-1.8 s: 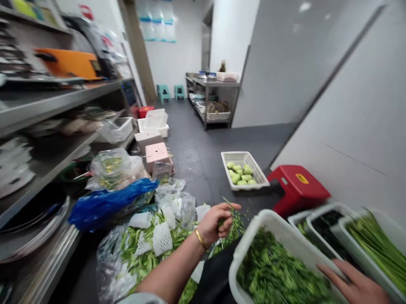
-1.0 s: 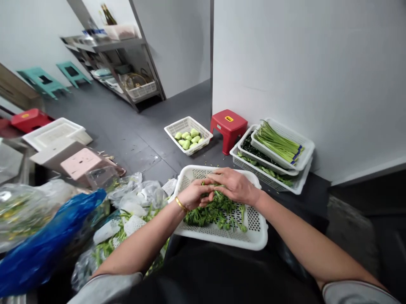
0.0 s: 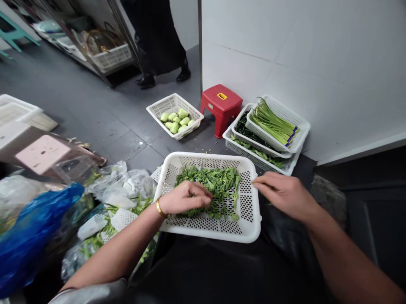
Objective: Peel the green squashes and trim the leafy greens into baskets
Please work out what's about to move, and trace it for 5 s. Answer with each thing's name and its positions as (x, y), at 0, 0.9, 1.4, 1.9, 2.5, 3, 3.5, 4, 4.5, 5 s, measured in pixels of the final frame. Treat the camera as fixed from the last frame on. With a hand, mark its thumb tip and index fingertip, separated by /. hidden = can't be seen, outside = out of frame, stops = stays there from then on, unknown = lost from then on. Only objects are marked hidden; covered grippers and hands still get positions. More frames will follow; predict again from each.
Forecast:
pile of leafy greens: (208, 189) (199, 188) (199, 195) (193, 200) (193, 183) (191, 184) (197, 188) (198, 189) (194, 186) (196, 190)
left hand: (211, 204)/(212, 210) (188, 198)/(185, 205) (186, 190)/(189, 191) (180, 187)/(182, 185) (185, 211)/(184, 214) (191, 205)/(186, 211) (186, 204)/(190, 207) (187, 210)/(192, 209) (190, 202)/(190, 205) (188, 196)/(190, 199)
right hand: (250, 184)/(245, 186) (209, 207)/(202, 195) (231, 181)/(232, 186) (181, 186)/(188, 189) (190, 210)/(191, 211) (184, 203)/(194, 210) (265, 209)/(263, 208) (220, 196)/(221, 199) (211, 204)/(207, 200) unknown

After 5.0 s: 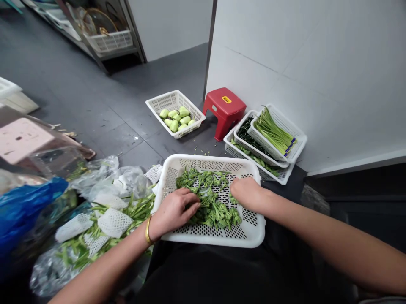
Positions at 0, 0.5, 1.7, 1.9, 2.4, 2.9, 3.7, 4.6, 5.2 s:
pile of leafy greens: (207, 198) (206, 199) (203, 196) (200, 195) (195, 201) (198, 202) (209, 216) (200, 194) (197, 194)
left hand: (200, 204)/(200, 206) (204, 204)/(203, 208) (184, 190)/(191, 177) (176, 185)/(175, 163) (160, 189)/(168, 168) (191, 195)/(197, 182) (215, 188)/(208, 199) (165, 183)/(164, 172) (164, 182)/(167, 169)

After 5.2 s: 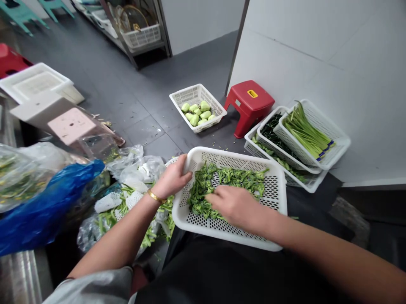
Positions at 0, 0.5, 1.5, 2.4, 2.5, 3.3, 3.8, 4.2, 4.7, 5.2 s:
white perforated plastic basket: (230, 198) (226, 196) (243, 199) stops
pile of leafy greens: (222, 188) (226, 192) (229, 197) (255, 200) (257, 199) (256, 208) (261, 201) (256, 203) (247, 196) (244, 197)
left hand: (189, 173)/(192, 160) (187, 173)/(189, 160) (231, 186)/(225, 189) (245, 231)/(252, 236) (248, 215)/(253, 219) (260, 189)/(247, 200) (244, 189)/(240, 198) (229, 190)/(234, 188) (225, 166)/(224, 161) (224, 163)/(221, 158)
right hand: (217, 205)/(211, 204) (263, 196)/(255, 193) (229, 188)/(226, 186) (340, 213)/(330, 202) (301, 196)/(289, 190) (254, 191)/(254, 189) (243, 175)/(246, 191) (331, 247)/(343, 252) (219, 217)/(213, 206) (268, 184)/(264, 183)

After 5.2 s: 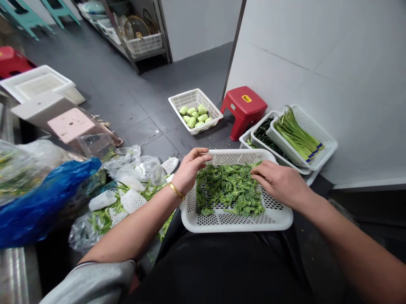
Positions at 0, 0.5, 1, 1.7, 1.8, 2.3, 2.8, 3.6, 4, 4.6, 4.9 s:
pile of leafy greens: (230, 188) (228, 193) (229, 194) (233, 186) (233, 187) (233, 188) (226, 188) (222, 189) (224, 188) (226, 185) (222, 182)
left hand: (211, 157)/(209, 152) (224, 173)/(224, 172) (228, 176)/(222, 186) (219, 182)/(223, 184) (220, 176)/(226, 171) (213, 200)/(221, 195) (202, 176)/(202, 176) (207, 174)/(203, 175) (209, 176)/(205, 175) (228, 198)/(229, 195) (230, 205)/(231, 199)
right hand: (252, 177)/(249, 176) (234, 179)/(235, 181) (225, 178)/(230, 187) (268, 226)/(257, 214) (250, 203)/(243, 187) (253, 189)/(246, 190) (258, 180)/(251, 174) (245, 187)/(242, 190) (292, 218)/(318, 231) (250, 202)/(257, 204) (245, 209)/(251, 213)

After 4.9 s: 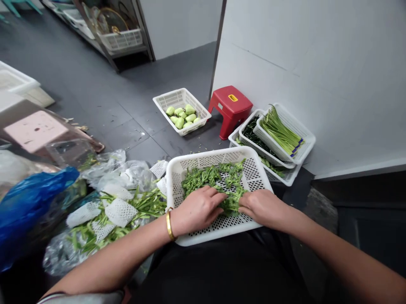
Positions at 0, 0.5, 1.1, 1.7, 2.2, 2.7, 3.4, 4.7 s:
white perforated plastic basket: (218, 195) (218, 195) (218, 195) (218, 195) (218, 195) (218, 195) (223, 192) (238, 193)
pile of leafy greens: (214, 186) (210, 182) (213, 193) (208, 190) (211, 191) (218, 192) (216, 189) (239, 182)
left hand: (223, 209)/(224, 202) (211, 197)/(213, 206) (181, 195)/(188, 197) (173, 189)/(179, 182) (217, 204)/(209, 214) (190, 178)/(185, 154) (181, 175)/(179, 156) (196, 179)/(195, 173)
right hand: (238, 210)/(244, 214) (227, 189)/(233, 205) (224, 194)/(220, 196) (244, 201)/(246, 203) (221, 195)/(225, 192) (288, 221)/(273, 209) (256, 183)/(251, 171) (300, 201)/(283, 192)

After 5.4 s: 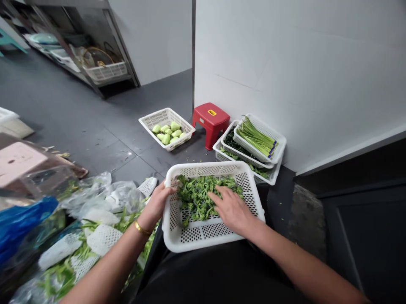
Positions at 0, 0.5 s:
right hand: (219, 208)/(209, 197) (226, 191)/(223, 192)

